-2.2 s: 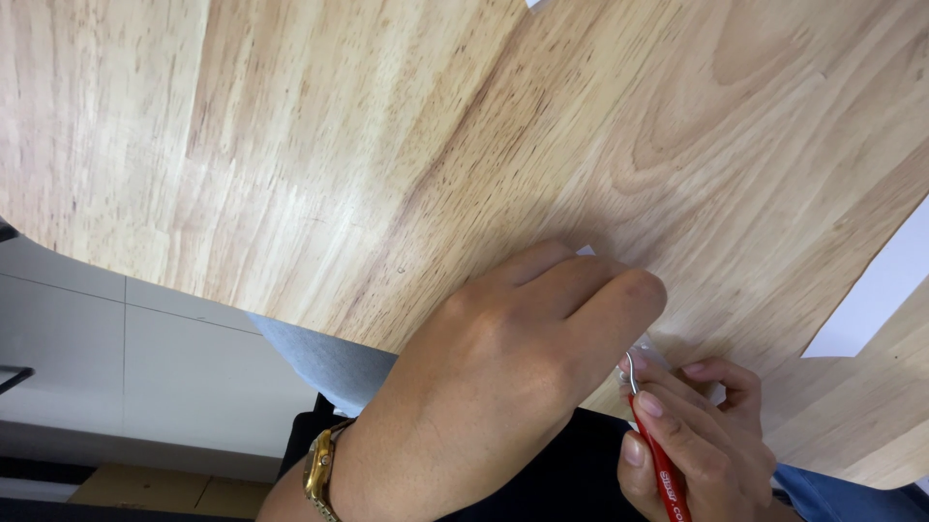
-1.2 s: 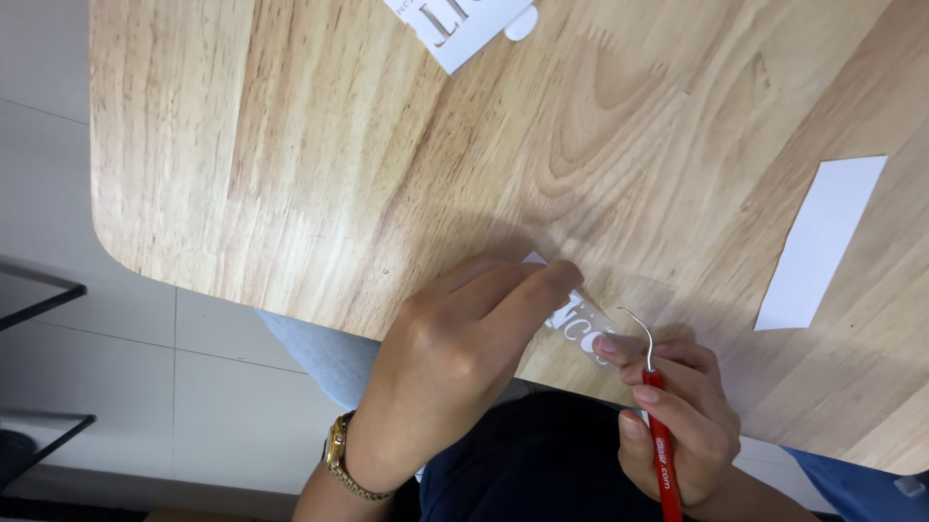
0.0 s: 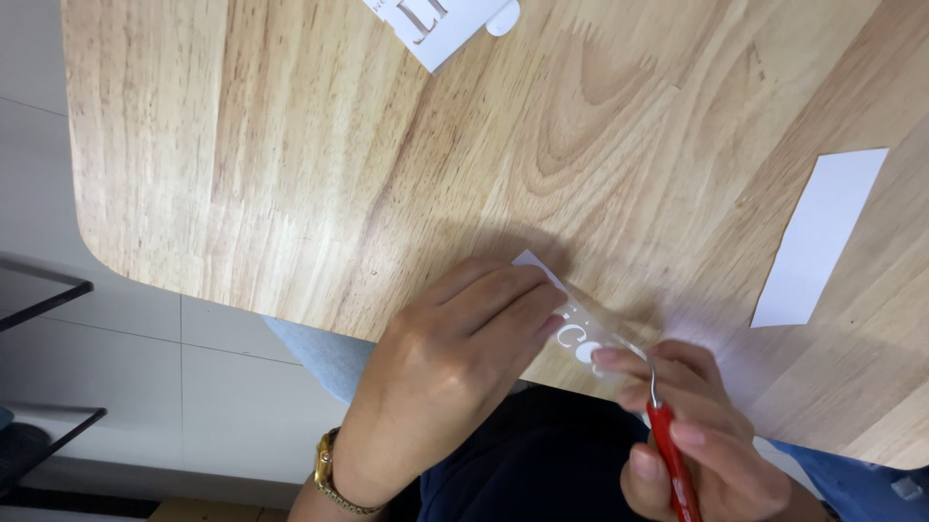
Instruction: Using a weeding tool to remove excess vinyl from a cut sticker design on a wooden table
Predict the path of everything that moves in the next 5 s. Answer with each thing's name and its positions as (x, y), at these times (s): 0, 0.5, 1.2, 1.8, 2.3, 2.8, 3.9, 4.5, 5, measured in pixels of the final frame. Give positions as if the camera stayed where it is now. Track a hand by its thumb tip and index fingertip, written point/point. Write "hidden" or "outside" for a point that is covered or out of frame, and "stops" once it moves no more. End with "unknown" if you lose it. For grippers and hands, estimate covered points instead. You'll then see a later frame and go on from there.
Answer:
red-handled weeding hook: (672, 461) (620, 420) (609, 412) (605, 412) (601, 411) (606, 415) (606, 419) (617, 427) (632, 427)
clear sticker strip with white vinyl lettering: (570, 322) (562, 310) (558, 308) (556, 309) (553, 308) (554, 309) (569, 316) (560, 318) (575, 327)
left hand: (562, 313)/(560, 303) (528, 282)/(545, 299) (519, 277)/(536, 283) (513, 274)/(535, 283) (516, 275)/(530, 287) (511, 277)/(527, 293) (518, 273)/(504, 328) (504, 280)/(505, 320) (548, 316)/(549, 318)
right hand: (645, 446)/(693, 434) (604, 403)/(616, 380) (596, 400)/(598, 368) (591, 405)/(591, 372) (588, 406)/(591, 372) (593, 412)/(598, 377) (591, 415)/(596, 377) (598, 419)/(604, 385) (611, 417)/(622, 385)

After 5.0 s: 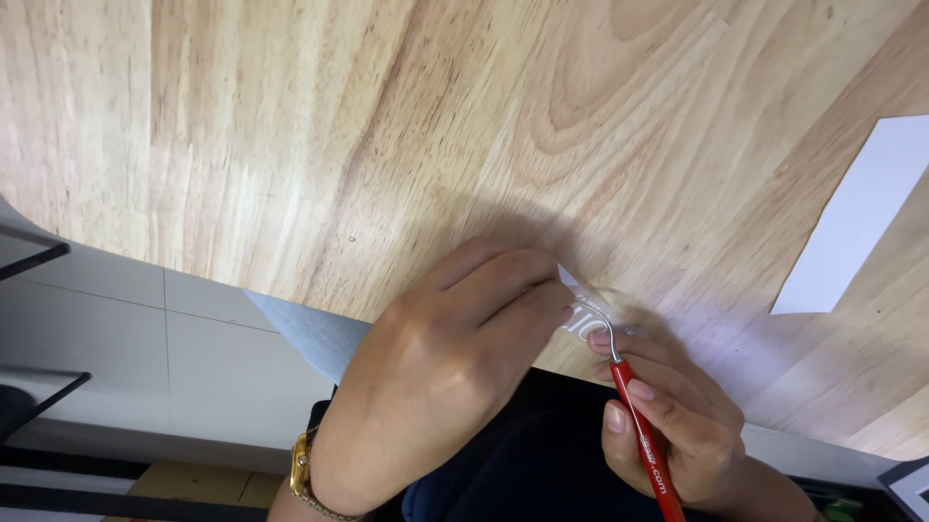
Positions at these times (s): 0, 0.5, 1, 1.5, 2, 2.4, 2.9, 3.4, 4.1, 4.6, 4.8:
red-handled weeding hook: (640, 423) (638, 418) (638, 419) (637, 420) (638, 420) (641, 419) (665, 436) (708, 490) outside outside outside
clear sticker strip with white vinyl lettering: (584, 312) (575, 305) (574, 304) (573, 302) (573, 303) (574, 303) (579, 309) (593, 404) outside outside outside
left hand: (556, 299)/(557, 301) (534, 285)/(557, 286) (566, 320)/(545, 293) (535, 287)/(533, 298) (534, 285)/(538, 280) (533, 283)/(539, 275) (540, 293)/(545, 289) (553, 341)/(556, 390) outside outside outside
right hand: (616, 410)/(632, 377) (612, 404)/(628, 370) (614, 410)/(630, 377) (613, 407)/(632, 373) (615, 408)/(628, 374) (618, 405)/(632, 374) (640, 430)/(681, 407) (606, 479)/(675, 479) outside outside outside

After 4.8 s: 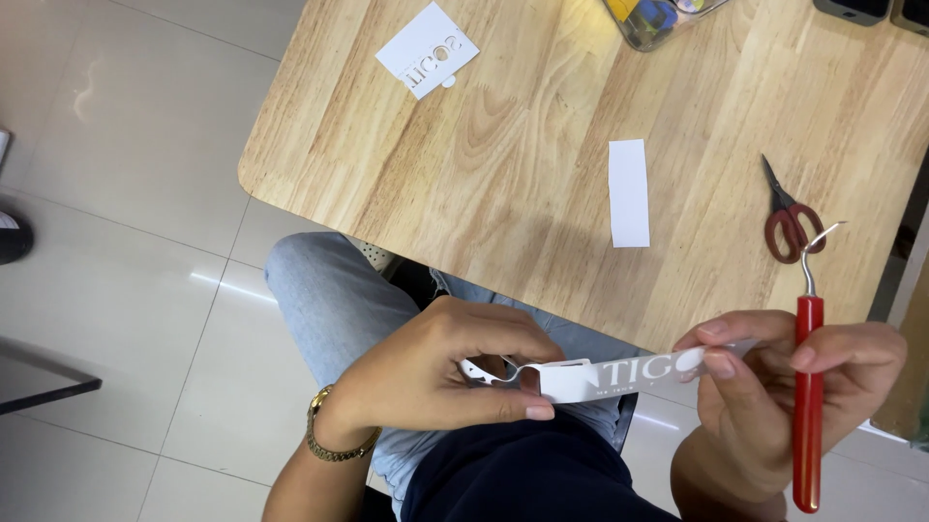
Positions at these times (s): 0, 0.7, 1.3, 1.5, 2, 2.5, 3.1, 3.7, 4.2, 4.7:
red-handled weeding hook: (809, 380) (661, 341) (587, 294) (592, 298) (580, 299) (579, 307) stops
clear sticker strip with white vinyl lettering: (617, 376) (544, 268) (512, 246) (512, 254) (511, 259) stops
left hand: (552, 411)/(565, 386) (508, 253)/(513, 254) (492, 239)/(502, 237) (491, 236)/(502, 236) (487, 246)/(496, 253) stops
right hand: (718, 348)/(805, 358) (607, 306)/(642, 339) (567, 290)/(563, 282) (570, 307)/(571, 284) (561, 316)/(562, 288) (561, 320)/(566, 299) stops

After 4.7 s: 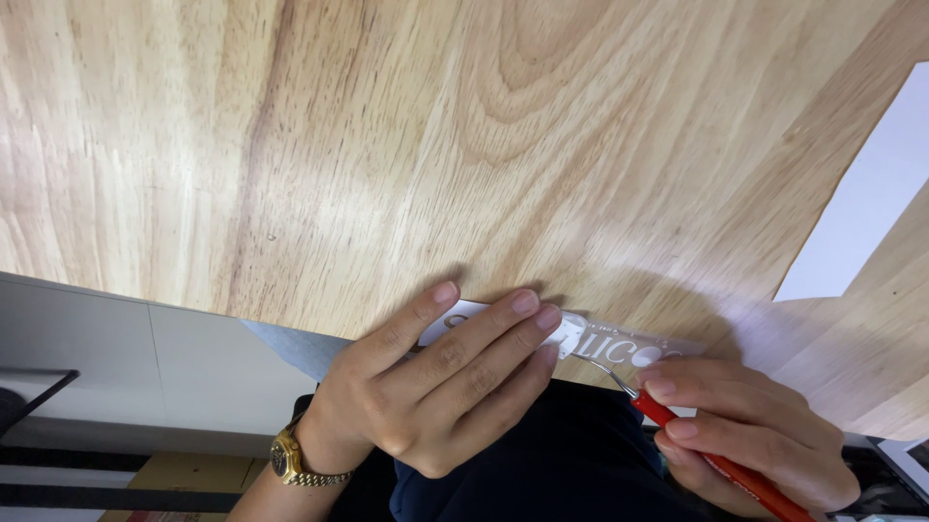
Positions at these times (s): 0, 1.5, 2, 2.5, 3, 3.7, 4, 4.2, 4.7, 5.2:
red-handled weeding hook: (694, 442) (707, 444) (717, 443) (708, 441) (707, 455) outside (754, 520) (808, 520) (745, 464) (708, 454)
clear sticker strip with white vinyl lettering: (576, 338) (576, 338) (564, 330) (572, 338) (576, 346) (631, 416) (620, 421) (639, 421) (593, 361) (566, 328)
left hand: (542, 359)/(556, 347) (547, 351)/(534, 363) (564, 379)/(542, 355) (548, 357)/(562, 366) (560, 376)/(573, 363) (583, 421)/(588, 403) (570, 417)/(578, 408) (575, 418)/(597, 402) (570, 372)/(572, 369) (529, 342)/(545, 338)
right hand: (655, 437)/(673, 423) (667, 425)/(679, 423) (679, 442)/(695, 421) (662, 421)/(676, 403) (642, 421)/(662, 411) (701, 496)/(716, 493) (693, 490)/(713, 494) (757, 495)/(747, 466) (702, 425)/(705, 399) (670, 419)/(652, 396)

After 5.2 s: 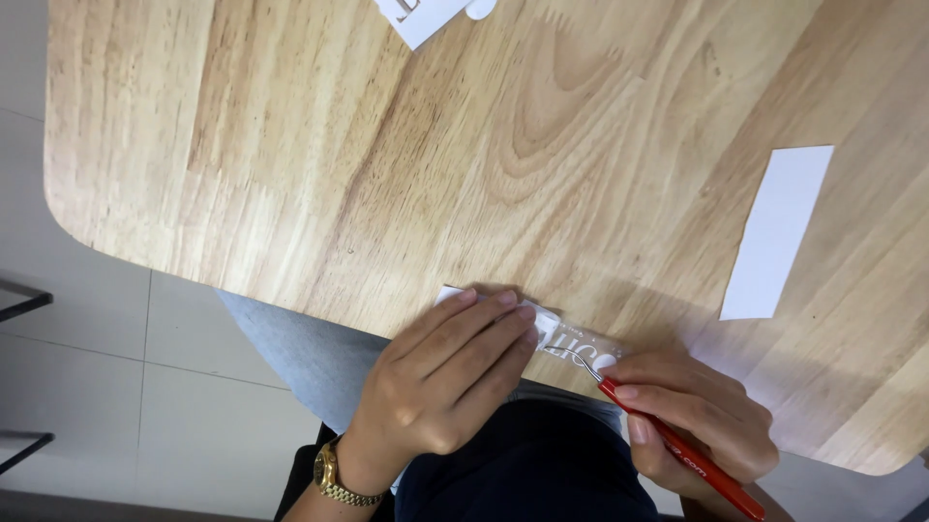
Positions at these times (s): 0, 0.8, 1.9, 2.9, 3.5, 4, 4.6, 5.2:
red-handled weeding hook: (662, 431) (655, 421) (651, 415) (635, 431) (649, 424) stops
right hand: (632, 404)/(619, 391) (636, 400)/(624, 386) (638, 386)/(628, 375) (613, 402)/(611, 389) (632, 401)/(627, 391) (637, 386)/(629, 381) (630, 388)/(623, 381) (627, 384)/(621, 380)

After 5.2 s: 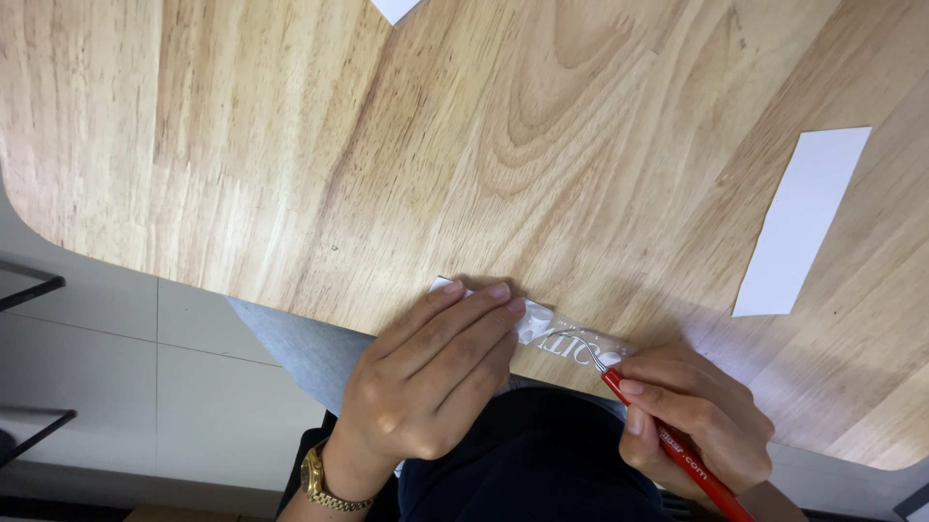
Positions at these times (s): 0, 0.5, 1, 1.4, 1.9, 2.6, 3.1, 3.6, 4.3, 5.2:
red-handled weeding hook: (656, 425) (654, 425) (662, 425) (661, 428) (659, 427) (653, 423) (649, 423) (626, 412) stops
clear sticker strip with white vinyl lettering: (543, 328) (539, 327) (542, 328) (563, 342) (560, 338) (551, 334) (547, 332) (542, 328) (536, 324) (530, 325)
left hand: (519, 327)/(521, 332) (506, 327)/(508, 324) (503, 330)/(507, 324) (561, 346)/(546, 334) (528, 310)/(552, 308) (519, 312)/(542, 306) (520, 309)/(537, 301) (513, 311)/(528, 300) (484, 309)/(513, 294) (454, 299)/(490, 289)
right hand: (634, 388)/(628, 383) (634, 385)/(625, 384) (643, 397)/(637, 390) (640, 398)/(632, 386) (632, 406)/(627, 382) (629, 416)/(625, 381) (620, 444)/(615, 384) (572, 400)/(582, 376) stops

